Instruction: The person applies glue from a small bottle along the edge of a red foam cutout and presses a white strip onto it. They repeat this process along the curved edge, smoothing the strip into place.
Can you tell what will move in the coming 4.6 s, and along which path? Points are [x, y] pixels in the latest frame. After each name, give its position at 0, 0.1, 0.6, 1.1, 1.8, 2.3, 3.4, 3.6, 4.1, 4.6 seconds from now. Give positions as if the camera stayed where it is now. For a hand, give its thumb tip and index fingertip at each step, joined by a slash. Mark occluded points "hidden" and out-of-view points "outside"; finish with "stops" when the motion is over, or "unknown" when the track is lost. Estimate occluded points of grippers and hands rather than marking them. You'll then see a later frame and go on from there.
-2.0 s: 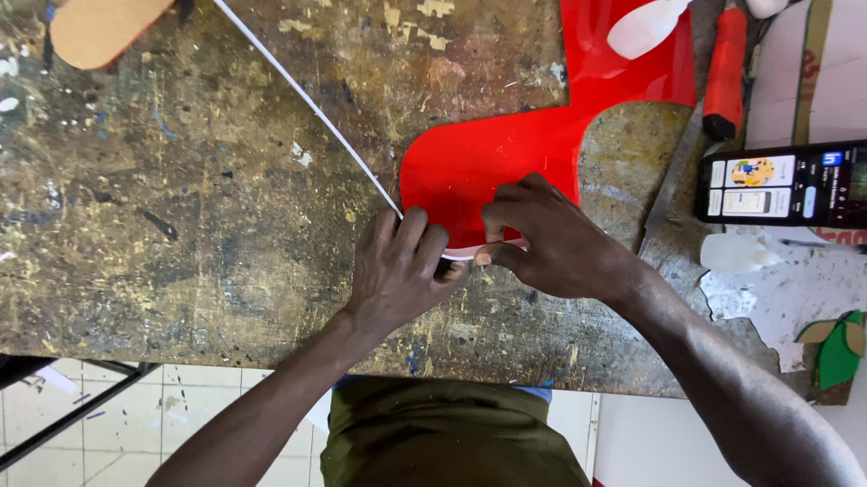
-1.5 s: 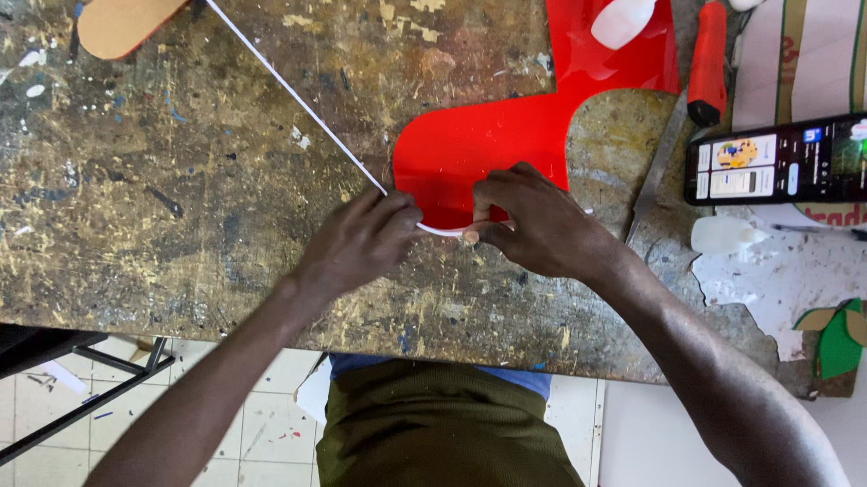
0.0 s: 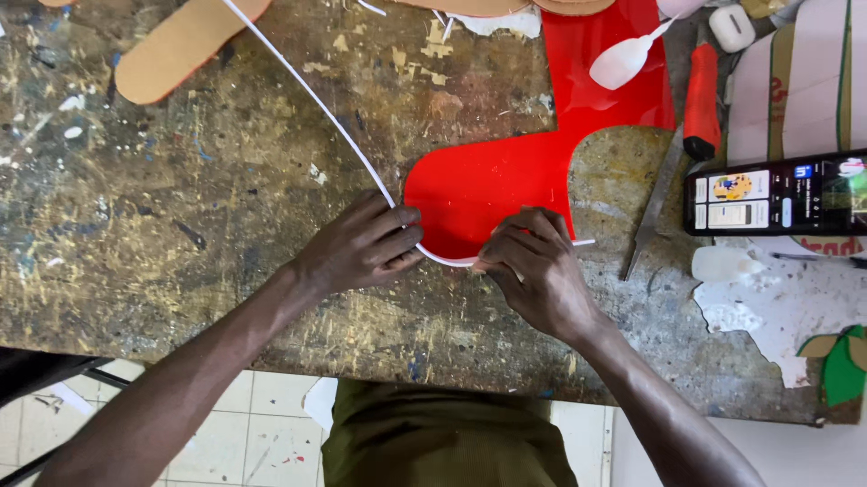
red foam cutout: [536, 158] [533, 162] [539, 161] [536, 166] [532, 194] [529, 201] [497, 160] [508, 153] [498, 144] [521, 132]
long white strip: [358, 152] [359, 157] [351, 139] [342, 137] [327, 168] [317, 179] [273, 171] [295, 167] [315, 177] [322, 183]
small glue bottle with long nozzle: [620, 62] [620, 62] [620, 62] [620, 62] [620, 62] [620, 62] [620, 62] [542, 29] [517, 155] [511, 166]
left hand: [411, 252]/[417, 238] [411, 253]/[419, 239] [409, 252]/[417, 241] [409, 261]/[413, 248] [396, 296]/[399, 291] [393, 306]/[399, 301] [423, 292]/[407, 281] [440, 289]/[436, 275] [453, 289]/[445, 283] [414, 262]/[426, 253]
right hand: [478, 262]/[487, 266] [475, 264]/[487, 266] [532, 242]/[531, 233] [570, 191]/[561, 169] [607, 211]/[590, 180] [545, 239]/[570, 178] [558, 71]/[550, 68] [512, 63]/outside [510, 165]/[529, 140] [510, 176]/[518, 145]

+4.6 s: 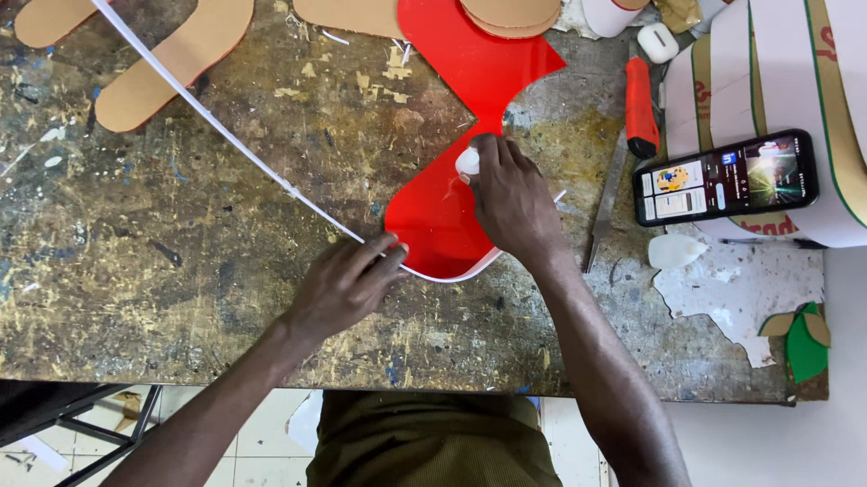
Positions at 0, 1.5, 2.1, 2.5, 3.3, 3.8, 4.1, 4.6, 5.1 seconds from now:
red foam cutout: [477, 135] [457, 134] [452, 139] [462, 144] stops
long white strip: [295, 192] [294, 180] [295, 177] [297, 170] [303, 169] [305, 168] [304, 171] [303, 180] [304, 184]
small glue bottle with long nozzle: [469, 164] [443, 162] [456, 157] [478, 184] [452, 189] [453, 198] [454, 193] stops
left hand: [388, 263]/[399, 253] [414, 282]/[409, 284] [418, 281]/[408, 283] [417, 279]/[411, 281] [413, 273]/[418, 275] [405, 276]/[417, 263] [409, 282]/[416, 263] [412, 294]/[414, 270] [407, 295]/[411, 276]
right hand: [472, 177]/[477, 148] [456, 179]/[455, 153] [464, 187]/[454, 137] [467, 225]/[477, 195] [439, 229]/[444, 213] [434, 239]/[444, 218] [435, 236]/[443, 216] [440, 230]/[443, 211] [440, 225]/[447, 212]

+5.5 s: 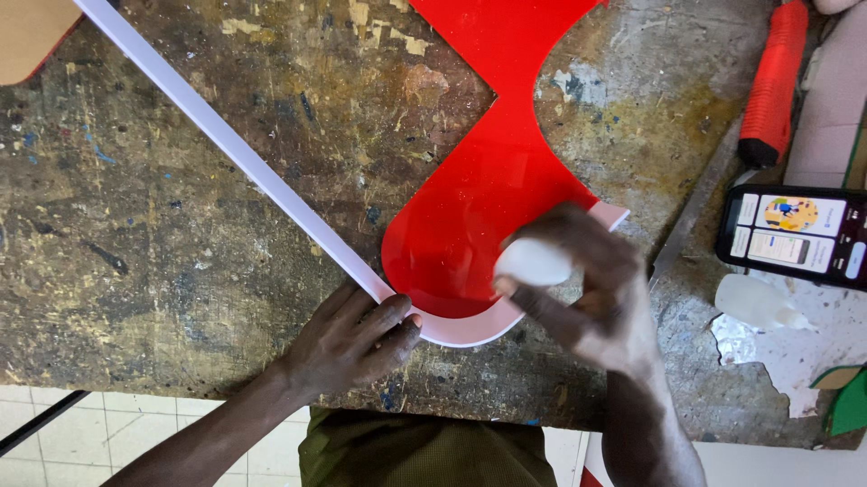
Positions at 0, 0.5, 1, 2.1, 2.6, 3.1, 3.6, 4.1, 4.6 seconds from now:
red foam cutout: [507, 139] [514, 148] [515, 158] [465, 171] [467, 175] [460, 164] [465, 154] [462, 142] [461, 142]
long white strip: [271, 184] [252, 184] [256, 201] [252, 237] [261, 243] [257, 228] [269, 221] [265, 205] [267, 206]
small glue bottle with long nozzle: [532, 262] [689, 163] [654, 131] [641, 132] stops
left hand: [407, 330]/[415, 324] [420, 325]/[427, 344] [429, 332]/[422, 338] [430, 341]/[422, 346] [429, 342]/[424, 354] [437, 338]/[419, 343] [435, 333]/[417, 341] [432, 328]/[417, 342] [423, 326]/[421, 335]
right hand: [497, 280]/[509, 253] [651, 178]/[702, 138] [654, 149]/[670, 129] [545, 246]/[593, 182] [541, 243]/[572, 187] [537, 246]/[538, 204] [472, 336]/[474, 339] [480, 327]/[473, 325] [467, 347]/[467, 343]

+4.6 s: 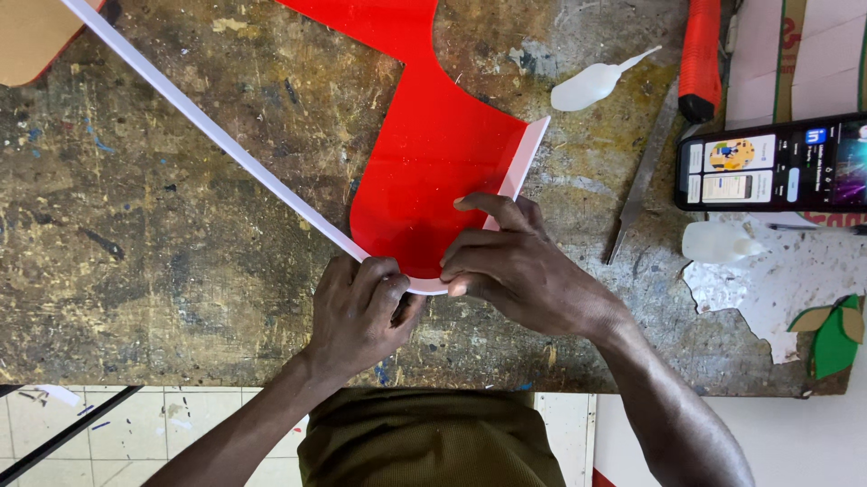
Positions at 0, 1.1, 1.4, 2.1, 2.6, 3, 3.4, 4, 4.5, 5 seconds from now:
left hand: [408, 284]/[405, 287] [357, 271]/[370, 278] [365, 270]/[370, 271] [379, 272]/[373, 268] [391, 280]/[374, 268] [388, 277]/[368, 278] [392, 279]/[370, 274] [386, 274]/[372, 283] stops
right hand: [447, 287]/[448, 289] [443, 285]/[443, 289] [442, 289]/[437, 291] [464, 286]/[417, 274] [467, 288]/[419, 278] [468, 288]/[416, 269] [476, 288]/[417, 264] [462, 287]/[417, 266] [439, 316]/[421, 258] [443, 278]/[431, 263]

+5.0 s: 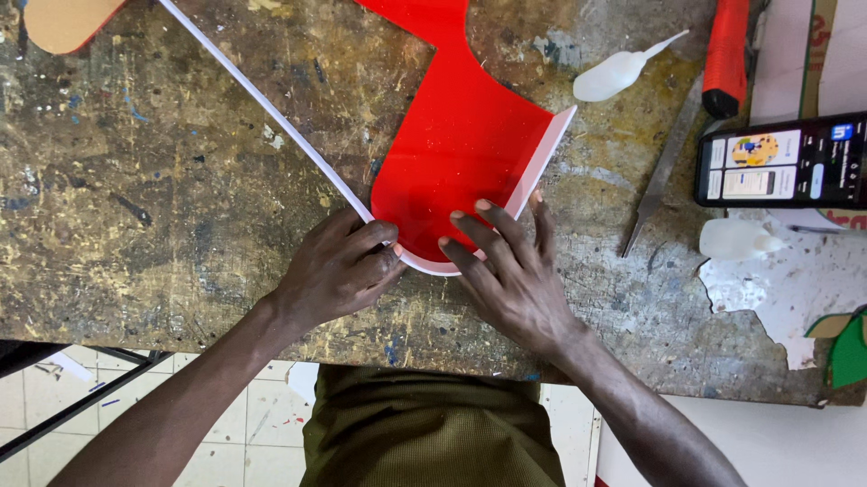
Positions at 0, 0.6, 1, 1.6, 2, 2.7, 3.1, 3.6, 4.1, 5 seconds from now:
small glue bottle with long nozzle: [610, 76] [610, 76] [615, 64] [474, 189] [451, 198] [447, 201] [451, 200] [455, 205] [455, 200] [613, 71]
left hand: [405, 253]/[395, 253] [392, 253]/[399, 253] [381, 249]/[393, 254] [380, 249]/[400, 243] [380, 249]/[392, 247] [377, 251]/[396, 245] [379, 254]/[398, 244] [378, 254]/[392, 249] [380, 251]/[388, 248] [380, 247]/[393, 250]
right hand: [458, 259]/[448, 241] [592, 117]/[674, 22] [589, 80]/[632, 1] [439, 205]/[450, 173] [422, 208]/[438, 192] [427, 207]/[438, 186] [436, 203]/[433, 202] [444, 214]/[435, 201] [434, 202]/[435, 188] [589, 72]/[620, 51]

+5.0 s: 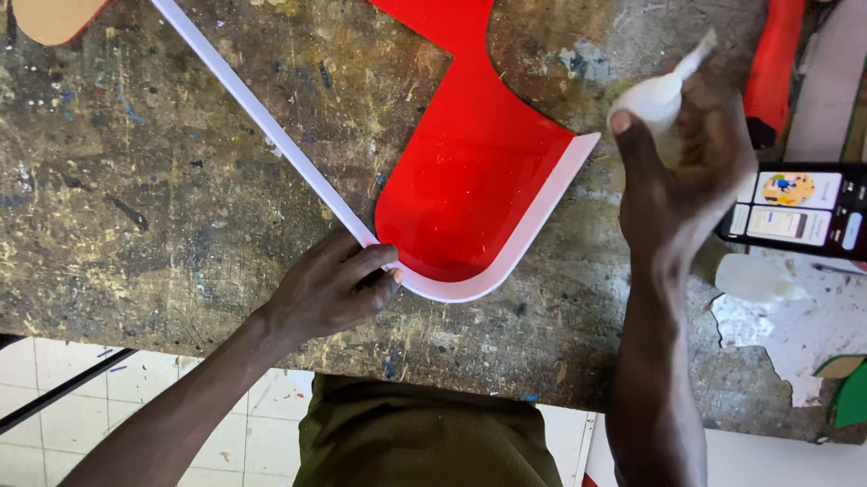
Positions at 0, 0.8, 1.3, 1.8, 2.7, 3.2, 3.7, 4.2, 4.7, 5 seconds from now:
red foam cutout: [474, 93] [468, 112] [447, 106] [449, 118] [443, 114] [450, 112] [449, 111] [450, 108] [463, 105] [462, 99]
long white strip: [284, 142] [277, 160] [274, 180] [263, 172] [265, 174] [257, 179] [244, 203] [247, 193] [246, 186] [249, 179]
small glue bottle with long nozzle: [648, 104] [649, 81] stops
left hand: [383, 267]/[396, 274] [407, 277]/[394, 283] [420, 281]/[403, 286] [439, 292]/[433, 298] [427, 288]/[430, 301] [379, 277]/[400, 276] [421, 291]/[430, 300] [422, 289]/[421, 300] stops
right hand: [620, 106]/[657, 82] [512, 204]/[579, 126] [519, 177]/[562, 102] [537, 181]/[549, 114] [460, 313]/[483, 316] [483, 307]/[475, 312] [471, 309]/[468, 311] [470, 311]/[473, 312] [446, 299]/[450, 289] [449, 295]/[444, 286]

